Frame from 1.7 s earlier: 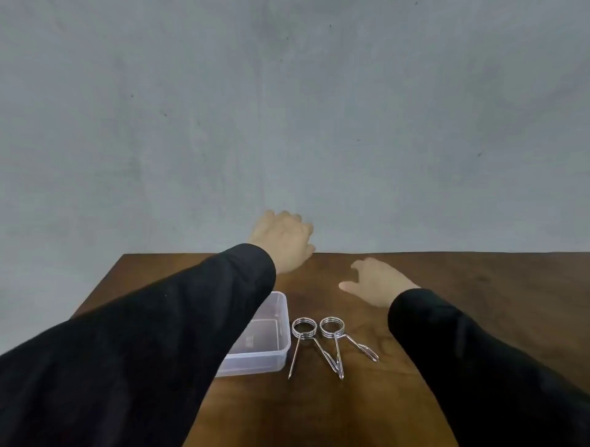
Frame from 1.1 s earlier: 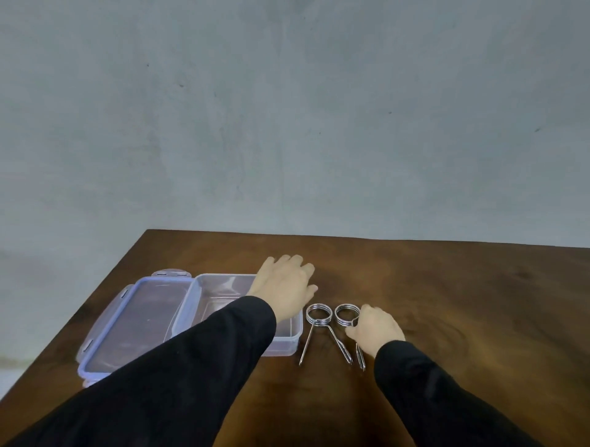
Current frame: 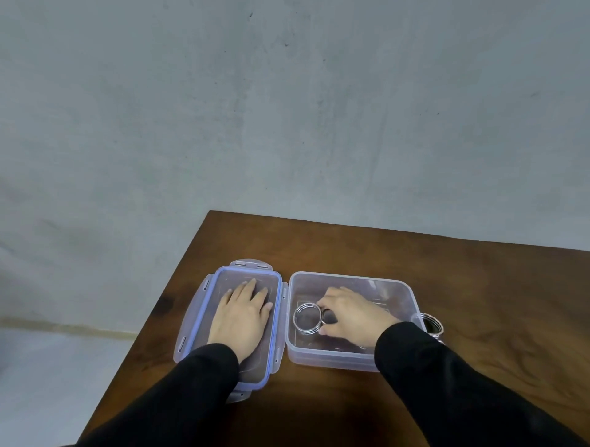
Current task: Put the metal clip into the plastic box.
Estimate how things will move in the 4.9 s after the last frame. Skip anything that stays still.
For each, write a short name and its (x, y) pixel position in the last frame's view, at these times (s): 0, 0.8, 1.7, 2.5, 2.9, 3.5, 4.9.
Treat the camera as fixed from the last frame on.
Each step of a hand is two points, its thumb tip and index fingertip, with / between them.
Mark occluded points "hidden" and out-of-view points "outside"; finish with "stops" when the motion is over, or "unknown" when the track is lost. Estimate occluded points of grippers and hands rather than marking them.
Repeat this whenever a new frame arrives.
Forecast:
metal spring clip: (434, 335) (434, 335) (432, 339) (448, 268) (343, 293) (320, 321) (322, 322)
left hand: (267, 298)/(265, 284) (265, 301)/(263, 288) (264, 301)/(263, 289) (266, 301)/(264, 289) (266, 300)/(263, 289) (266, 300)/(262, 288) (270, 309)/(266, 307)
right hand: (318, 326)/(316, 310) (370, 261)/(370, 253) (416, 349)/(443, 347) (443, 281)/(453, 266) (351, 312)/(342, 285) (330, 331)/(318, 310) (327, 300)/(322, 290)

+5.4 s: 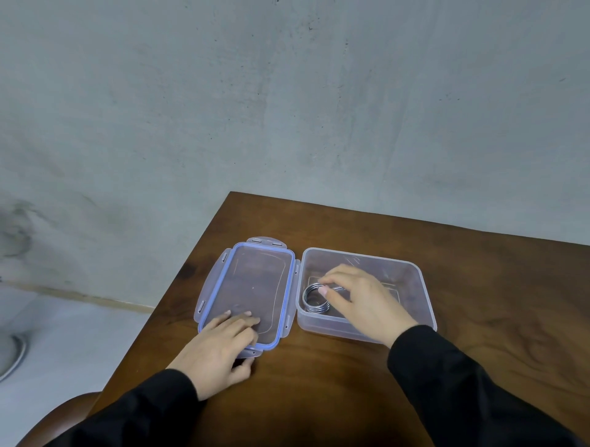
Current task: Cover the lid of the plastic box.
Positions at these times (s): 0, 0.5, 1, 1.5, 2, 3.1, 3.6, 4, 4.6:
clear plastic lid with blue rim: (249, 294) (245, 278) (257, 196) (382, 222) (364, 284) stops
left hand: (255, 362)/(255, 351) (233, 323)/(242, 315) (195, 154)/(205, 158) (308, 180)/(313, 197) (300, 247)/(285, 270) (301, 259)/(305, 283) (312, 282)/(297, 259) (310, 279)/(305, 258) (355, 337)/(348, 291)
right hand: (324, 288)/(317, 280) (364, 251)/(353, 247) (394, 231)/(386, 216) (459, 243)/(441, 263) (438, 281)/(434, 286) (434, 291)/(432, 289) (418, 299)/(425, 286) (424, 297)/(415, 287) (380, 267)/(379, 251)

